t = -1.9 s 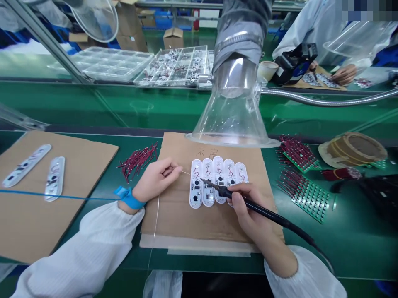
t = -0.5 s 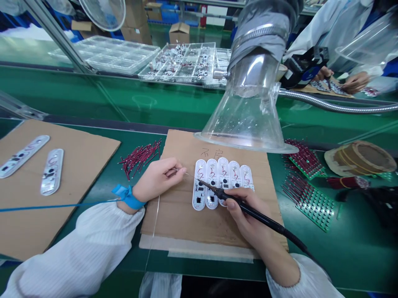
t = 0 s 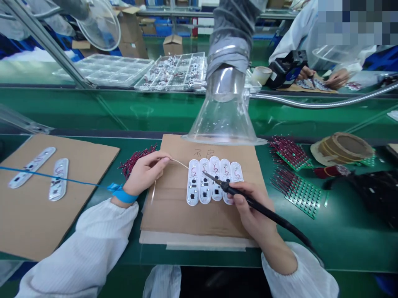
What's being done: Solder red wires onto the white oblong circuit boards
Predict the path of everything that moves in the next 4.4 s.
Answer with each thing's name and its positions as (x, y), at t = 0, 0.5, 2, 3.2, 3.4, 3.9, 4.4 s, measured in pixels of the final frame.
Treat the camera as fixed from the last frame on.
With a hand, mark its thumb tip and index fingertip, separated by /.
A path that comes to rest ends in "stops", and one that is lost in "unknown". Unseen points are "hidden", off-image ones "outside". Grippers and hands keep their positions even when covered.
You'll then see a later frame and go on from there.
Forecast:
black soldering iron: (249, 200) (313, 250) (308, 253) (303, 246) (295, 243) (292, 242) (290, 240)
thin silver solder wire: (172, 160) (234, 201) (233, 201) (222, 194) (223, 196) stops
left hand: (168, 160)/(169, 163) (230, 198)/(226, 201) (230, 199)/(230, 204) (217, 191)/(217, 196) (220, 194)/(219, 199) stops
right hand: (233, 194)/(230, 187) (291, 233)/(290, 232) (280, 232)/(281, 232) (278, 226)/(276, 226) (271, 225)/(270, 226) (268, 224)/(265, 223) (266, 224)/(264, 222)

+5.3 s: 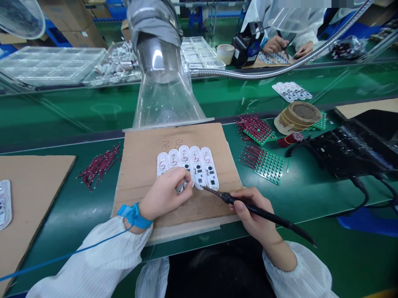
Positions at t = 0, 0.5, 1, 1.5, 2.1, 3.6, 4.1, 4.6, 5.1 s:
black soldering iron: (252, 208) (252, 203) (243, 203) (242, 203) (238, 204) (230, 206) (229, 206) (226, 207) (222, 207)
thin silver solder wire: (192, 181) (174, 169) (176, 179) (178, 178) (177, 179) (165, 182) (165, 182) stops
left hand: (188, 181)/(187, 187) (170, 172)/(172, 172) (173, 178)/(174, 182) (174, 178)/(174, 183) (174, 179)/(174, 183) (163, 182)/(161, 183) (162, 183)/(161, 184) (162, 184)/(161, 186) (161, 186)/(161, 188)
right hand: (231, 201)/(230, 197) (233, 192)/(231, 192) (225, 192)/(223, 193) (224, 193)/(223, 194) (219, 196)/(218, 195) (214, 198)/(212, 197) (213, 198)/(211, 197) (209, 201)/(208, 198) (206, 203)/(206, 198)

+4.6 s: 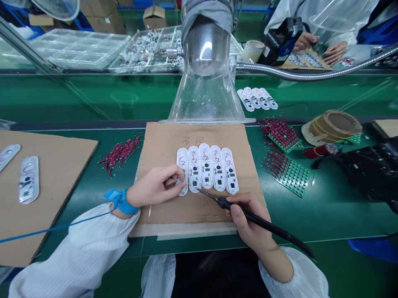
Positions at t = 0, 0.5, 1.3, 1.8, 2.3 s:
black soldering iron: (248, 214) (245, 214) (244, 216) (235, 217) (233, 216)
thin silver solder wire: (185, 182) (184, 183) (172, 180) (169, 182) (170, 183)
left hand: (181, 182)/(180, 183) (180, 183)/(180, 185) (167, 179)/(166, 181) (168, 182)/(164, 184) (169, 184)/(165, 186)
right hand: (229, 206)/(228, 202) (226, 208)/(226, 202) (227, 204)/(225, 202) (218, 208)/(217, 205) (217, 209)/(215, 205)

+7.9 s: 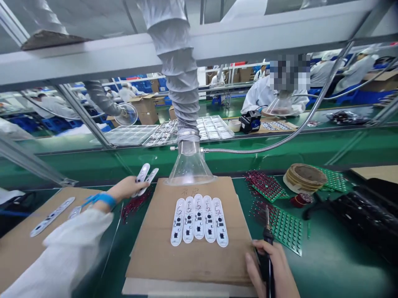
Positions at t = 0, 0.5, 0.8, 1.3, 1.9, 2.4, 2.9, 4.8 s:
black soldering iron: (268, 252) (257, 251) (263, 249) (243, 184) (261, 258) (253, 248) (251, 245) (223, 242)
brown cardboard sheet with handwriting: (193, 228) (192, 226) (194, 221) (189, 178) (189, 231) stops
white oblong circuit board: (178, 221) (178, 221) (178, 216) (177, 171) (173, 165) stops
white oblong circuit board: (188, 219) (188, 219) (188, 214) (186, 169) (130, 170) stops
white oblong circuit board: (198, 216) (198, 216) (199, 211) (194, 168) (135, 170) stops
white oblong circuit board: (209, 219) (209, 219) (211, 213) (202, 169) (141, 170) stops
white oblong circuit board: (220, 222) (220, 222) (222, 217) (211, 169) (137, 170) stops
white oblong circuit board: (142, 175) (134, 215) (140, 194) (148, 163) (140, 211) (183, 204) (191, 207) (209, 215)
white oblong circuit board: (149, 180) (141, 221) (145, 201) (151, 173) (151, 220) (165, 200) (181, 203) (199, 213)
left hand: (152, 183)/(143, 188) (150, 221)/(146, 227) unknown
right hand: (250, 252)/(252, 244) (241, 249)/(243, 239) (246, 244)/(250, 235) (233, 182)/(235, 172) (247, 252)/(246, 243) (239, 239)/(240, 233) (238, 238)/(239, 231) (214, 242)/(210, 230)

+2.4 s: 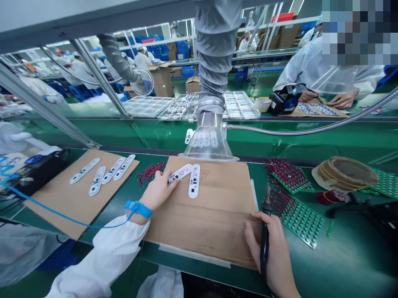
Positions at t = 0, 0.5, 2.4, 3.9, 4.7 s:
black soldering iron: (265, 233) (263, 231) (232, 221) (265, 222) (273, 224)
thin silver solder wire: hidden hidden (99, 227) (160, 208) (172, 202)
white oblong circuit board: (195, 180) (203, 185) (223, 195) stops
white oblong circuit board: (180, 174) (196, 179) (213, 191) stops
white oblong circuit board: (124, 166) (124, 166) (120, 169) (194, 196) (194, 196)
left hand: (176, 179)/(172, 177) (205, 193)/(194, 185) (124, 169)/(116, 175) (184, 185)/(179, 194) (196, 182)/(192, 183)
right hand: (250, 222)/(252, 217) (249, 221)/(251, 216) (223, 219)/(220, 208) (248, 207)/(247, 212) (257, 208)/(256, 213)

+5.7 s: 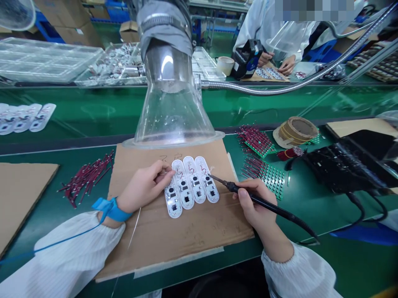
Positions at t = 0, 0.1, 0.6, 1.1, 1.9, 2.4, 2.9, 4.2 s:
black soldering iron: (256, 198) (259, 197) (253, 198) (254, 197) (263, 184) (246, 188) (244, 188) (242, 191)
thin silver solder wire: (141, 209) (140, 208) (140, 208) (141, 208) (138, 202) (139, 203) (140, 204) (132, 198)
left hand: (172, 173)/(169, 174) (170, 171)/(167, 172) (167, 170)/(165, 172) (169, 171)/(168, 173) (159, 162)/(156, 165) (164, 165)/(160, 167) (165, 166)/(163, 170) (152, 161)/(151, 164)
right hand: (237, 188)/(236, 188) (240, 187)/(239, 187) (235, 188)/(234, 186) (234, 187)/(232, 186) (248, 173)/(243, 179) (227, 179)/(226, 180) (224, 179)/(223, 181) (226, 181)/(223, 182)

